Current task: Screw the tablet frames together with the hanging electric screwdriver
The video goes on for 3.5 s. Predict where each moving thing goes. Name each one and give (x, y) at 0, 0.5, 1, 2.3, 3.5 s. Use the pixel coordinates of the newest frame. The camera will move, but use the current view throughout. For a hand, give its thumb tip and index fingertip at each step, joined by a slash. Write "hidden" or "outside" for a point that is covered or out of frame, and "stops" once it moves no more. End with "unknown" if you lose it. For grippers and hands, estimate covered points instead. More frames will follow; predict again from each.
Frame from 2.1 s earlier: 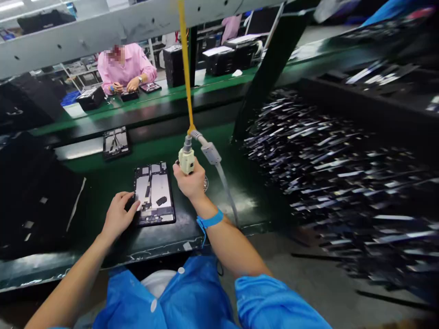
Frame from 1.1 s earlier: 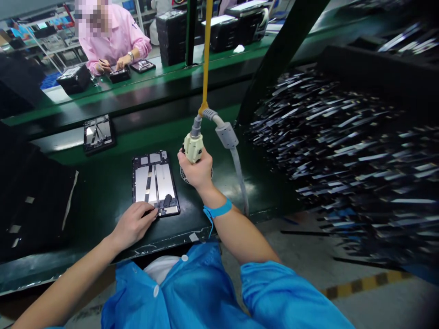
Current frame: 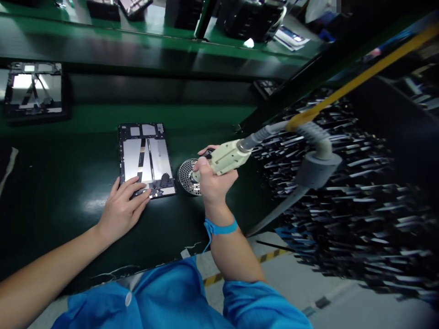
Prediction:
cream hanging electric screwdriver: (226, 157) (225, 155) (191, 174) (229, 160) (174, 175)
right hand: (200, 156)/(203, 153) (197, 156)/(202, 152) (161, 176)/(167, 162) (205, 156)/(210, 153) (142, 182)/(149, 169)

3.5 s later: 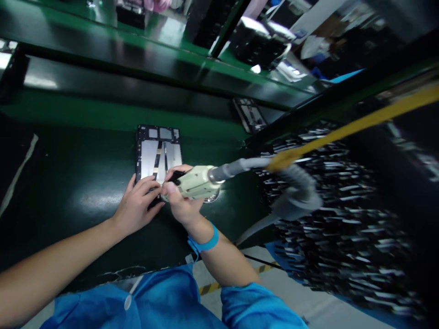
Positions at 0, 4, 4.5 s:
cream hanging electric screwdriver: (196, 182) (229, 146) (229, 146)

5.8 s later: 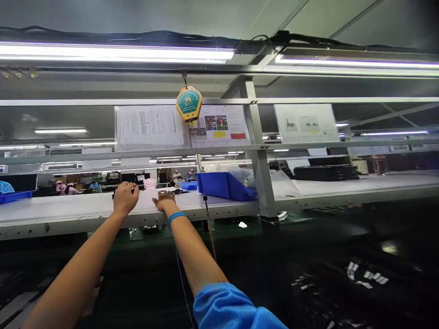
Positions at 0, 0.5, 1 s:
left hand: (136, 186)/(137, 186) (143, 197)/(137, 194) (143, 197)/(134, 195)

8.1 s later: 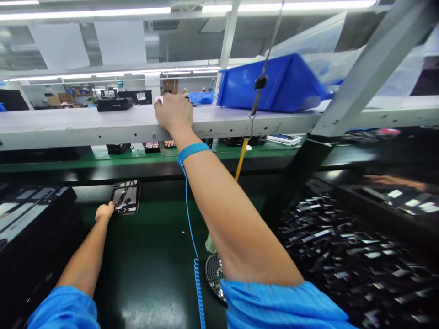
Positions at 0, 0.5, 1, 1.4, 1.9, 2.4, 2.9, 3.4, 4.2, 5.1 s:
cream hanging electric screwdriver: (211, 242) (211, 242) (211, 242) (211, 242) (211, 242) (211, 242) (211, 242) (211, 242) (211, 242) (227, 241)
open black tablet frame: (126, 196) (132, 217) (143, 249) (157, 296) (167, 302) (172, 287) (168, 287) (165, 285) (171, 252) (171, 252)

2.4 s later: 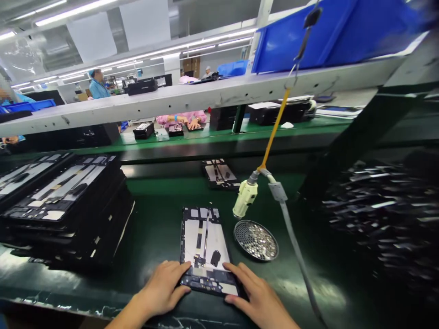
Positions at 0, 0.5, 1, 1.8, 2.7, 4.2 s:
cream hanging electric screwdriver: (245, 198) (245, 198) (245, 198) (245, 198) (267, 206) (229, 222)
open black tablet frame: (205, 249) (203, 248) (200, 245) (203, 220) stops
left hand: (188, 292)/(192, 267) (194, 269)/(196, 256) (206, 285)/(213, 283) (200, 288)/(210, 283) (205, 255)/(210, 251) (206, 253)/(212, 251)
right hand: (228, 296)/(223, 268) (230, 290)/(226, 270) (229, 297)/(226, 275) (239, 273)/(235, 261) (248, 207)/(252, 202) (214, 228)/(217, 220)

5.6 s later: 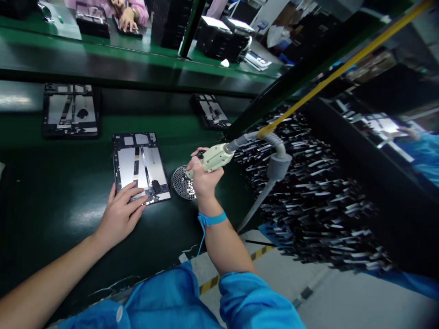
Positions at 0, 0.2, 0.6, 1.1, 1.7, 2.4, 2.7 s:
cream hanging electric screwdriver: (216, 157) (217, 157) (215, 164) (173, 182) (182, 177) (185, 174) (183, 173)
open black tablet frame: (141, 168) (141, 168) (141, 168) (141, 168) (134, 158) (124, 96) (124, 96)
left hand: (141, 205)/(148, 199) (141, 205)/(148, 199) (144, 205)/(148, 195) (145, 206)/(149, 194) (142, 189)/(147, 180) unknown
right hand: (193, 157)/(196, 154) (194, 157)/(197, 154) (184, 164)/(187, 157) (143, 188)/(145, 175) (153, 181)/(156, 171) (170, 177)/(172, 170) (172, 178)/(173, 172)

